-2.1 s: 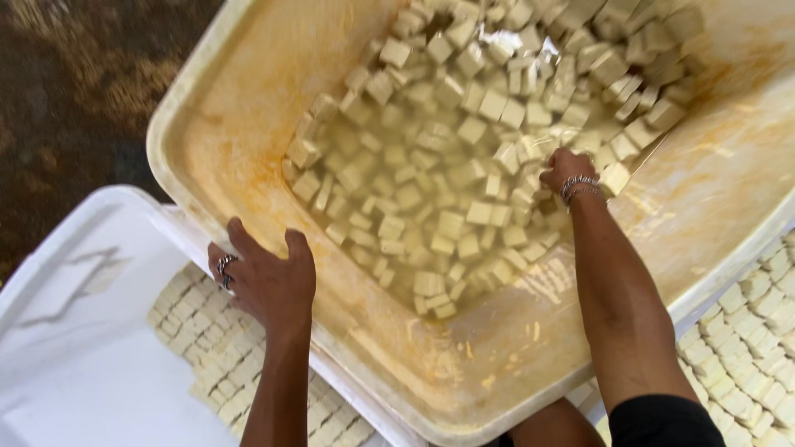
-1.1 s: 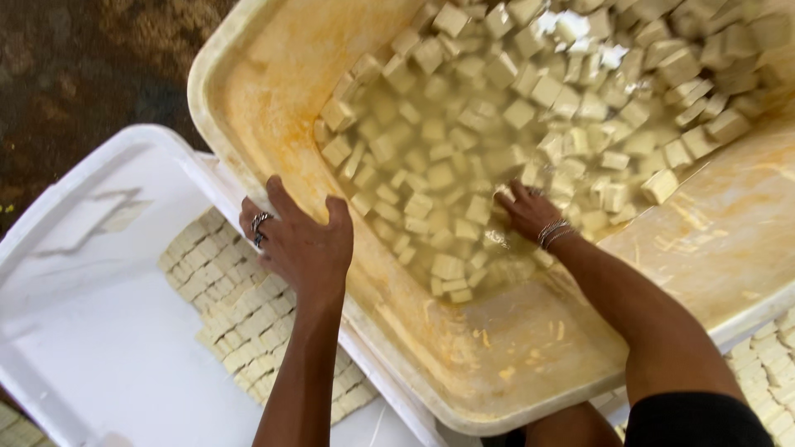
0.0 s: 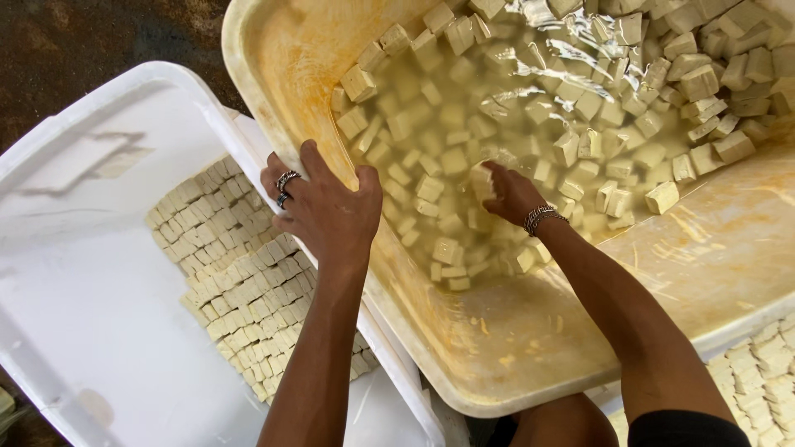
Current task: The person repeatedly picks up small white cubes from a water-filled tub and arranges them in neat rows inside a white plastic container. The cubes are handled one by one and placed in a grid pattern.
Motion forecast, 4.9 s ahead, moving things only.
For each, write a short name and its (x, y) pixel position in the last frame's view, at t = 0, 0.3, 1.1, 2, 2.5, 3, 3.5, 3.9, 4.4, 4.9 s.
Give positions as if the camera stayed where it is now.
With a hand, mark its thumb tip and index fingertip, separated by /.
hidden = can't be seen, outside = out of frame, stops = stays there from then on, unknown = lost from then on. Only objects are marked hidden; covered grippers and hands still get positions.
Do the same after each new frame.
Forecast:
bunch of white tofu cubes: (482, 178) (482, 193) (477, 193) (267, 404) (265, 391) (315, 327) (248, 203) (273, 217) hidden hidden
left hand: (360, 174)/(311, 147) (355, 169)/(308, 146) (362, 150)/(331, 138) (217, 404)/(236, 366) (216, 411)/(255, 365) (289, 353)/(307, 333) (88, 368)/(41, 353) (90, 371)/(41, 360) (105, 370)/(49, 370) (346, 179)/(284, 190)
right hand: (485, 206)/(485, 167) (467, 210)/(495, 176) (455, 205)/(489, 167) (260, 438)/(269, 399) (284, 414)/(256, 400) (310, 367)/(323, 305) (264, 216)/(238, 190) (293, 221)/(265, 223) (246, 276)/(222, 261) (534, 263)/(529, 247)

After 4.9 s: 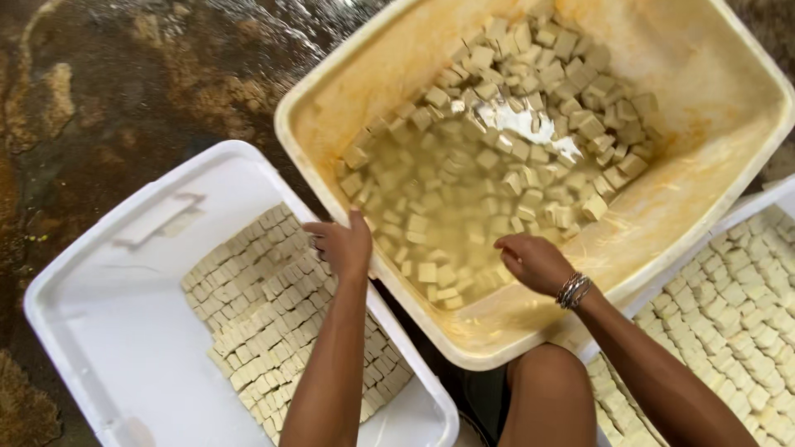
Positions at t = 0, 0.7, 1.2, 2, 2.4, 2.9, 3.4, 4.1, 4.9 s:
bunch of white tofu cubes: hidden hidden (448, 177) (434, 187) (442, 181) (413, 193) (417, 187) (400, 211) (383, 171)
left hand: (353, 210)/(306, 227) (342, 212)/(283, 227) (343, 212)/(285, 224) (343, 213)/(284, 224) (345, 213)/(285, 223) (344, 211)/(284, 220) (346, 206)/(287, 215) (347, 201)/(289, 211) (322, 188)/(306, 196)
right hand: (502, 254)/(497, 245) (446, 162)/(456, 163) (448, 178)/(456, 169) (432, 204)/(436, 180) (434, 194)/(444, 172) (410, 210)/(414, 181) (410, 202)/(423, 174) (393, 235)/(392, 202) (391, 198)/(400, 138)

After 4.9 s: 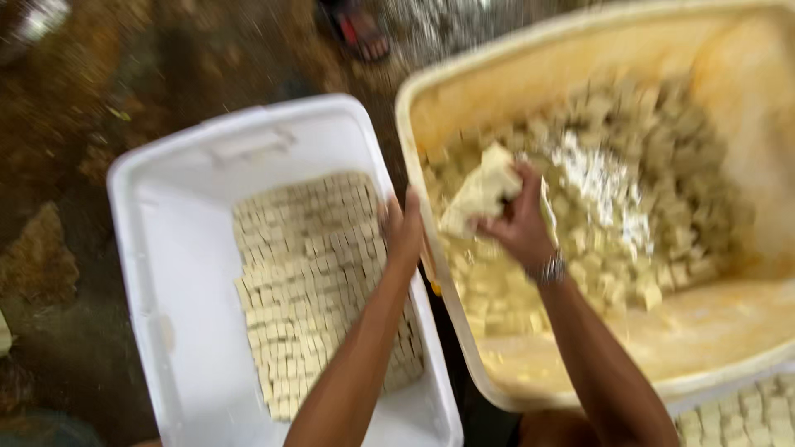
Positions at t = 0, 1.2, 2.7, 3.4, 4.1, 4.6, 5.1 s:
bunch of white tofu cubes: (481, 192) (333, 354) (289, 253) hidden hidden hidden hidden
left hand: (417, 186)/(390, 185) (295, 362)/(311, 340) (182, 306)/(174, 286) (178, 306)/(176, 284) unknown
right hand: (478, 221)/(510, 168) (332, 387)/(351, 336) (297, 260)/(285, 255) (276, 269)/(276, 242) (535, 240)/(532, 233) (525, 267)/(523, 253) (482, 269)/(480, 257)

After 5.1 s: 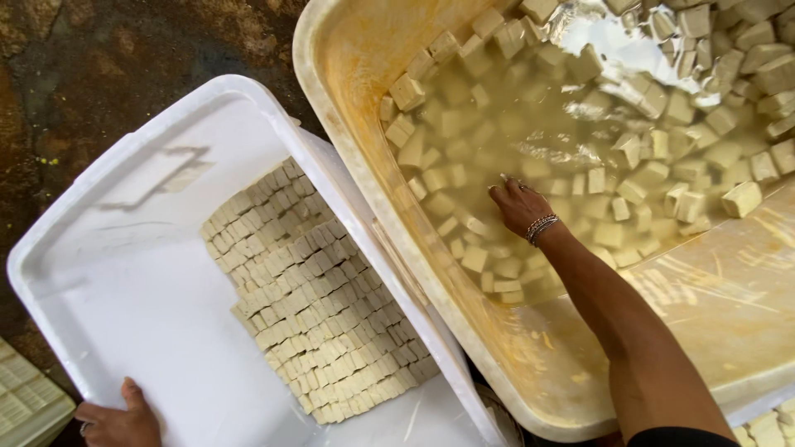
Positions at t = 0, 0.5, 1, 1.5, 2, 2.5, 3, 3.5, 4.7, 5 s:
bunch of white tofu cubes: hidden hidden hidden (489, 206) (466, 219) (482, 233) (497, 244) (536, 160) (262, 259) (259, 251)
left hand: (134, 384)/(94, 417) (137, 370)/(99, 400) (135, 388)/(94, 413) (131, 375)/(85, 392) (132, 370)/(91, 391) (130, 376)/(87, 401) (134, 379)/(96, 410) (147, 358)/(110, 382) (153, 340)/(140, 349) (152, 340)/(144, 349)
right hand: (501, 205)/(495, 191) (478, 202)/(478, 180) (574, 294)/(574, 283) (481, 220)/(499, 198) (456, 235)/(471, 204) (490, 249)/(481, 220) (503, 266)/(493, 231) (513, 205)/(508, 146) (271, 266)/(257, 259) (268, 261)/(252, 240)

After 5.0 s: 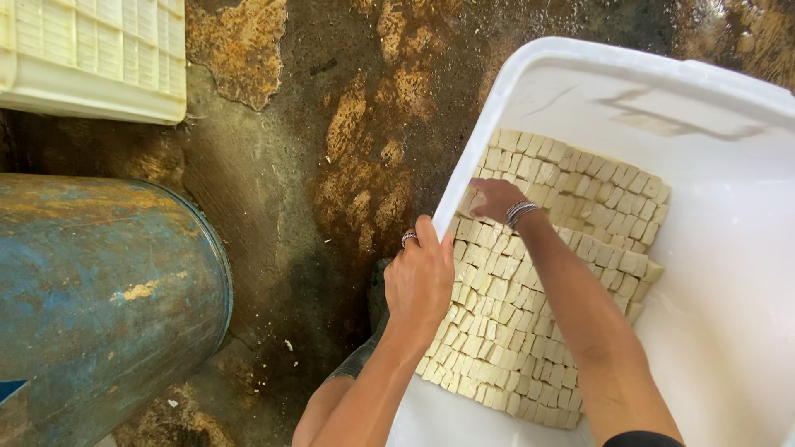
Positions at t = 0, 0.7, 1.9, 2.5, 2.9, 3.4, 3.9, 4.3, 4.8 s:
bunch of white tofu cubes: hidden hidden hidden outside outside outside outside (695, 307) (715, 314)
left hand: (451, 237)/(428, 232) (445, 238)/(420, 228) outside outside outside outside outside outside outside
right hand: (475, 215)/(473, 183) (470, 219)/(465, 196) outside outside (780, 421)/outside outside (782, 353)/outside (662, 311)/(708, 306) (691, 324)/(740, 313)

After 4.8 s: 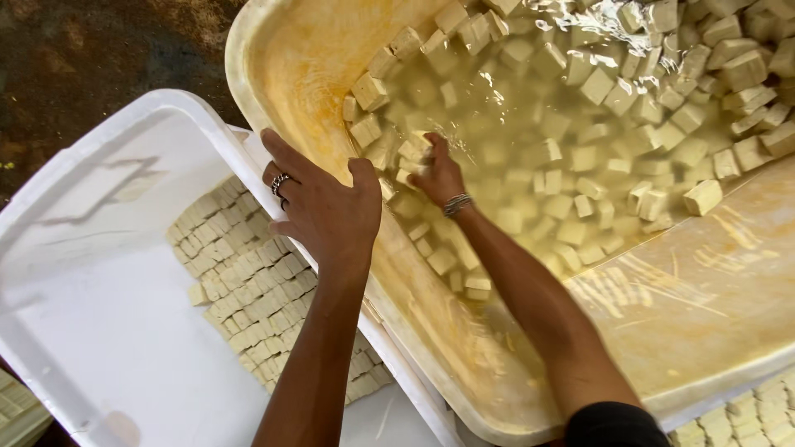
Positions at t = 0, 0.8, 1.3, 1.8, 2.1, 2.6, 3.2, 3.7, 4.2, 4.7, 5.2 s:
bunch of white tofu cubes: (415, 154) (450, 152) (471, 150) (460, 179) (487, 169) (422, 160) (427, 171) (425, 177) (421, 94) (414, 102) (401, 83)
left hand: (354, 168)/(264, 139) (364, 140)/(272, 119) (341, 129)/(269, 98) (375, 136)/(284, 114) (360, 153)/(267, 124) (360, 153)/(263, 123) (358, 149)/(264, 118) (357, 151)/(264, 121) (357, 151)/(264, 118) (357, 148)/(263, 118) (328, 159)/(283, 133)
right hand: (412, 178)/(428, 135) (492, 193)/(473, 170) (475, 180)/(465, 157) (456, 187)/(459, 166) (478, 177)/(487, 158) (430, 176)/(420, 154) (427, 190)/(432, 161) (428, 202)/(427, 164) (411, 117)/(430, 73) (401, 129)/(426, 76) (378, 155)/(436, 6)

